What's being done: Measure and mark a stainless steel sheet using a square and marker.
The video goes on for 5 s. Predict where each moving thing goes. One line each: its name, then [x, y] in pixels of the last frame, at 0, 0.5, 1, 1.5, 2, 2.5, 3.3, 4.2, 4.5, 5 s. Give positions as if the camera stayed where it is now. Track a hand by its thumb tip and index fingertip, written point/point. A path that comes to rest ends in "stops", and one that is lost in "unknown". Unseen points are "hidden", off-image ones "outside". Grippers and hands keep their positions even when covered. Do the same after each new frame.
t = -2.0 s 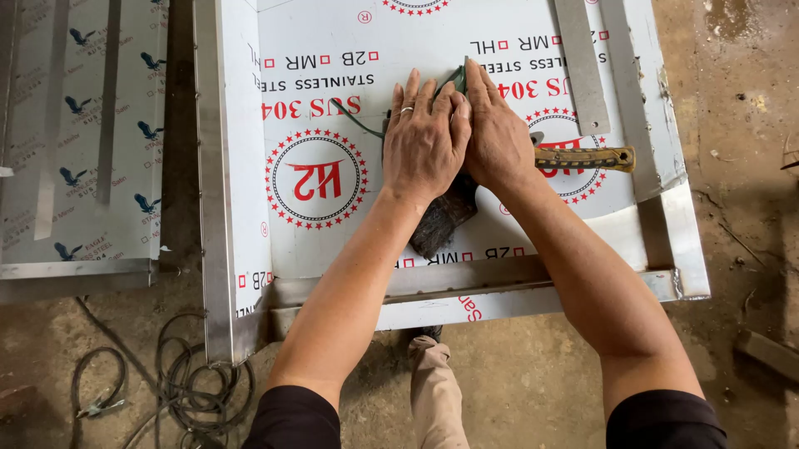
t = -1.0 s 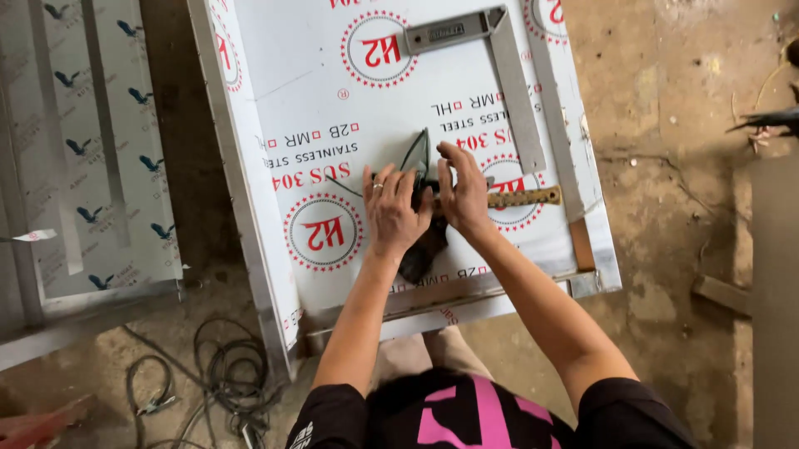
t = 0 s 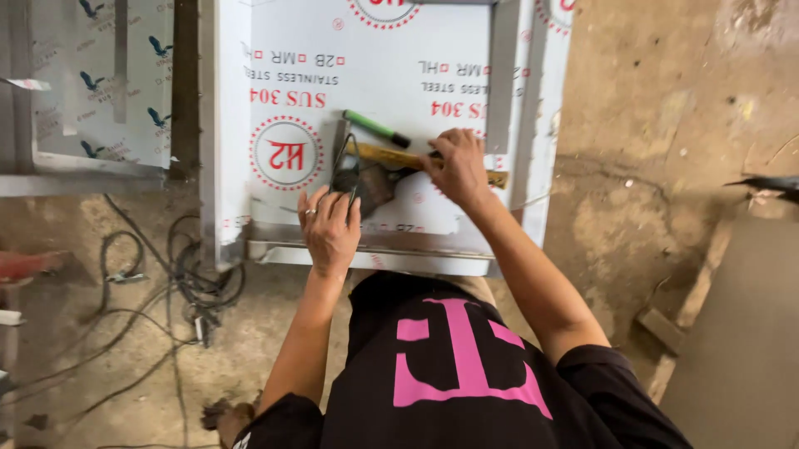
thin metal scriber with loop handle: hidden hidden [629, 102] outside outside outside outside hidden hidden hidden
dark green-framed safety glasses: [346, 168] [430, 124] [434, 60] [443, 58] [443, 58] hidden hidden hidden hidden hidden
left hand: [356, 199]/[348, 195] [447, 156]/[437, 154] [463, 81]/[452, 85] [511, 19]/[498, 16] outside outside outside outside unknown
right hand: [424, 158]/[432, 143] [521, 181]/[526, 169] [626, 107]/[624, 98] outside outside outside outside outside outside outside

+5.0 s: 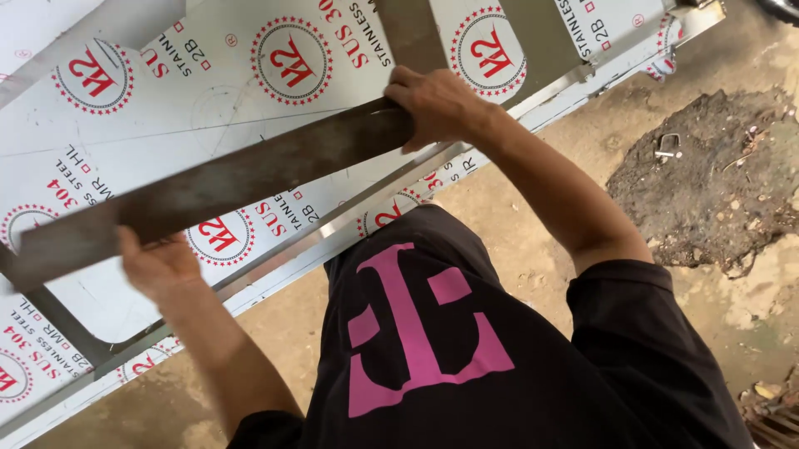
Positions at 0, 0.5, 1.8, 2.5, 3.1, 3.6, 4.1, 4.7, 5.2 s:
large dark L-shaped steel square: [281, 162] [339, 152] [365, 146] [367, 135] [364, 138] [355, 145] [354, 145] [367, 139] [359, 143]
left hand: [117, 229]/[123, 209] [198, 236]/[212, 230] [171, 243]/[169, 247] [201, 235]/[176, 245] stops
right hand: [408, 151]/[389, 95] [441, 126]/[417, 74] [481, 39]/[485, 24] [474, 31]/[484, 29] [478, 27]/[483, 26] [470, 33]/[478, 26] [472, 33]/[476, 29] [474, 30]/[479, 26] [472, 33]/[483, 26]

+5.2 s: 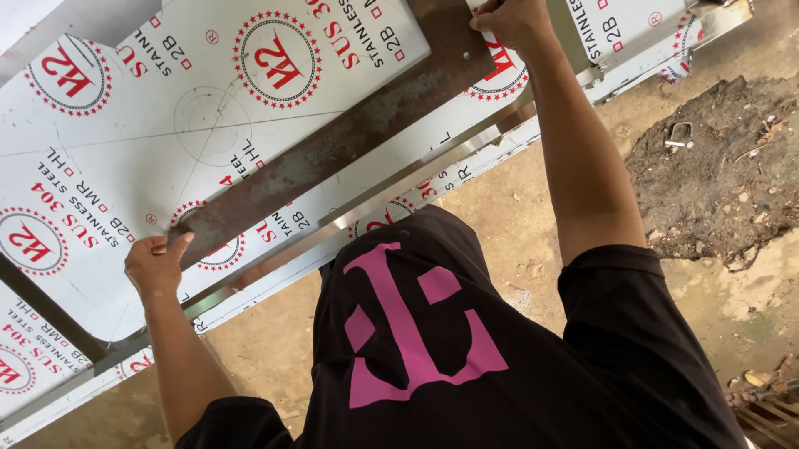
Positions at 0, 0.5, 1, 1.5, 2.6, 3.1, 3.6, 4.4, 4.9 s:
large dark L-shaped steel square: [356, 132] [351, 134] [350, 135] [349, 136] [333, 145] [328, 148] [379, 130] [364, 137] [369, 132]
thin metal scriber with loop handle: [481, 7] outside outside outside [486, 36] [490, 41] [496, 51] [390, 146] [479, 83]
left hand: [190, 237]/[164, 242] [188, 235]/[162, 241] [189, 235]/[162, 241] [189, 235]/[162, 241] [427, 114]/[419, 71] [428, 113]/[418, 71] [412, 109]/[419, 74] [402, 120]/[426, 74] [397, 118]/[421, 74]
right hand: [474, 23]/[486, 15] [475, 23]/[484, 14] [476, 25]/[485, 19] [475, 23]/[486, 16] [497, 45]/[486, 38] [497, 48]/[488, 35] [511, 53]/[496, 57] [401, 143]/[405, 150] [482, 84]/[487, 89]

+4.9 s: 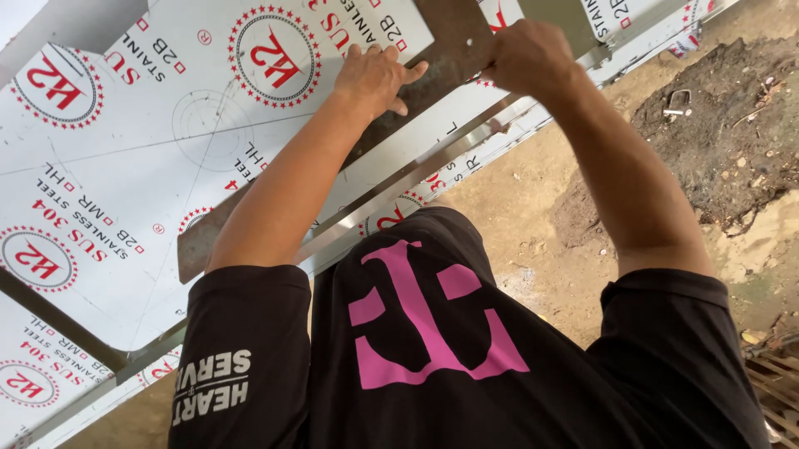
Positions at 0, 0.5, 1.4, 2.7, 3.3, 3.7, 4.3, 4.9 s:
large dark L-shaped steel square: [375, 128] [373, 131] [314, 173] [11, 379] outside hidden hidden hidden
thin metal scriber with loop handle: [484, 70] [523, 40] [548, 54] [287, 234] [289, 221] [398, 158] [613, 29] [626, 23]
left hand: [402, 111]/[424, 64] [401, 111]/[422, 64] [327, 190]/[278, 159] [48, 360]/[15, 382] [130, 340]/[96, 348] [205, 281]/[170, 285] [434, 168]/[426, 141] [536, 87]/[549, 48]
right hand: [488, 71]/[493, 76] [539, 36]/[538, 30] [548, 66]/[537, 76] [278, 239]/[289, 234] [287, 225]/[291, 218] [398, 168]/[401, 160] [618, 46]/[617, 38] [594, 57]/[602, 38]

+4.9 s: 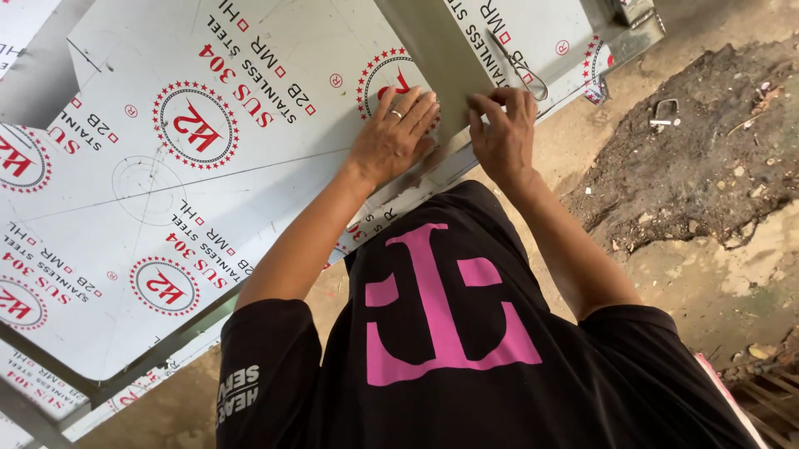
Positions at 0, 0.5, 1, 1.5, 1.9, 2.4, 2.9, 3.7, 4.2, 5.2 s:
left hand: [428, 139]/[433, 104] [432, 129]/[434, 104] [424, 109]/[428, 96] [420, 104]/[421, 100] [421, 105]/[416, 102] [402, 106]/[392, 88] [362, 126]/[344, 107] stops
right hand: [474, 113]/[475, 96] [473, 114]/[473, 103] [457, 124]/[457, 112] [431, 121]/[433, 101] [432, 124]/[433, 105] [422, 98]/[430, 91] [416, 98]/[423, 97] [419, 97]/[425, 97] [434, 84]/[439, 91] [426, 88]/[434, 96]

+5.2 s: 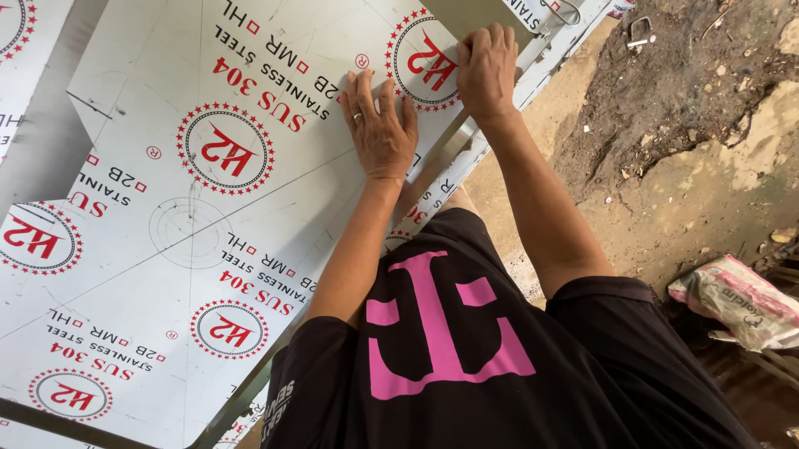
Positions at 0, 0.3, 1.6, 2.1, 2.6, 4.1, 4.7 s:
scrap of white protective film: hidden hidden hidden hidden [458, 75] [482, 42] hidden
left hand: [407, 97]/[389, 80] [408, 98]/[390, 80] [411, 98]/[393, 80] [415, 99]/[396, 81] [446, 101]/[436, 78] [448, 105]/[433, 94] [479, 104]/[481, 86]
right hand: [459, 43]/[469, 49] [462, 43]/[472, 49] [463, 50]/[470, 53] [471, 64]/[478, 67] [464, 78]/[464, 69] [487, 24]/[489, 23] [505, 81]/[500, 68]

